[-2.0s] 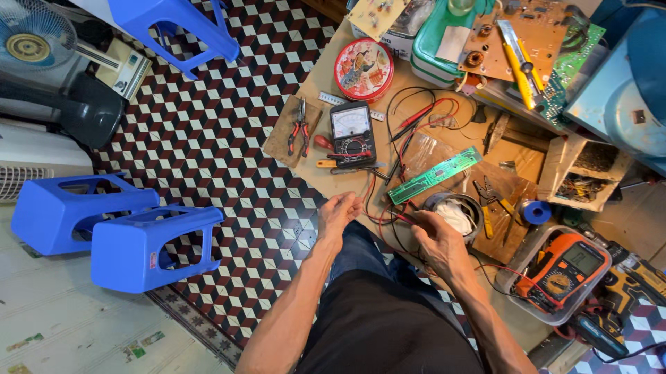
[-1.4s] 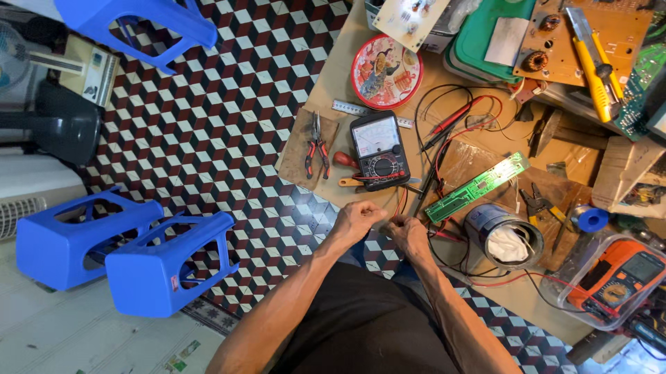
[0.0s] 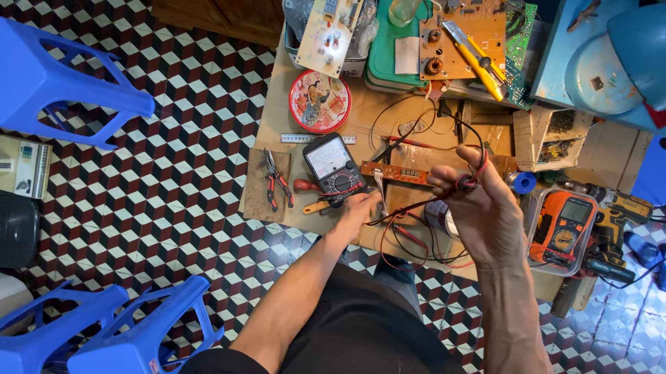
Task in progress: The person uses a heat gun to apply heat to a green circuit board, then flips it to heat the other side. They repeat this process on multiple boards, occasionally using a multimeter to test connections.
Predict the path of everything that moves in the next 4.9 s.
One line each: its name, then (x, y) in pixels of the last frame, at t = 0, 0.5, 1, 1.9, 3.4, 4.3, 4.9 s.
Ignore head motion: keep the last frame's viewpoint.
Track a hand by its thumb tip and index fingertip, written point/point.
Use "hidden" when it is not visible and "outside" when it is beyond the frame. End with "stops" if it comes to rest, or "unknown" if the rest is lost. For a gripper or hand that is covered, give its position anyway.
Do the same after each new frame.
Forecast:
red multimeter probe with lead: (466, 184) (575, 212) outside (496, 191) (492, 216) (515, 281) (539, 276)
black multimeter probe with lead: hidden hidden hidden (472, 179) (483, 194) (508, 270) (530, 268)
left hand: (384, 187)/(381, 198) (382, 207)/(376, 211) (378, 185)/(372, 190) (441, 155)/(447, 152) (470, 161)/(480, 155) (477, 153)/(473, 148) (475, 142)/(473, 136)
right hand: (491, 171)/(461, 157) outside (636, 232)/(609, 223) (485, 202)/(465, 203) (484, 220)/(468, 221) (503, 279)/(488, 281) (529, 276)/(513, 279)

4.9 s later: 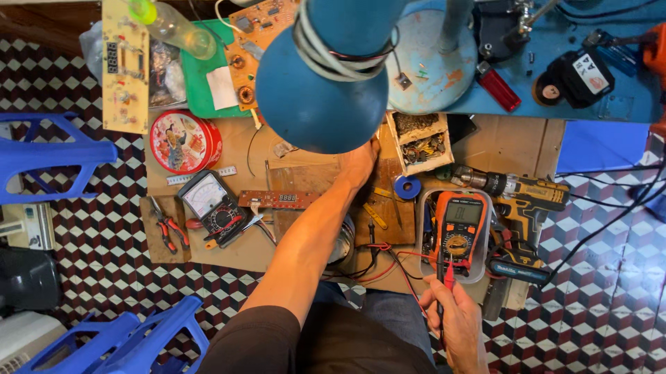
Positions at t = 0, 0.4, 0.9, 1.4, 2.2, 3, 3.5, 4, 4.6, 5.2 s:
red multimeter probe with lead: (450, 278) (409, 274) (281, 259) (265, 262) (269, 260) (273, 260) (240, 236) (230, 263) (247, 262) (261, 257)
black multimeter probe with lead: (440, 270) (397, 272) (269, 252) (252, 254) (256, 252) (253, 259) (233, 267) (211, 279) (224, 268) (239, 258)
tiny electronic component: (358, 167) (347, 181) (256, 214) (247, 223) (252, 221) (249, 222) (238, 224) (223, 236) (233, 249) (234, 245)
left hand: (374, 137)/(370, 131) (338, 184)/(340, 175) (240, 219)/(248, 213) (232, 230)/(238, 220) (238, 226)/(244, 216) (236, 232)/(240, 205) (221, 236)/(229, 204) (206, 247)/(210, 213) (223, 258)/(227, 225) (228, 253)/(228, 224)
right hand: (436, 281)/(426, 284) (400, 277)/(386, 275) (271, 268)/(268, 271) (256, 271)/(253, 267) (257, 268)/(254, 262) (261, 266)/(257, 249) (242, 246)/(250, 218) (219, 254)/(226, 231) (241, 259)/(248, 244) (256, 255)/(263, 237)

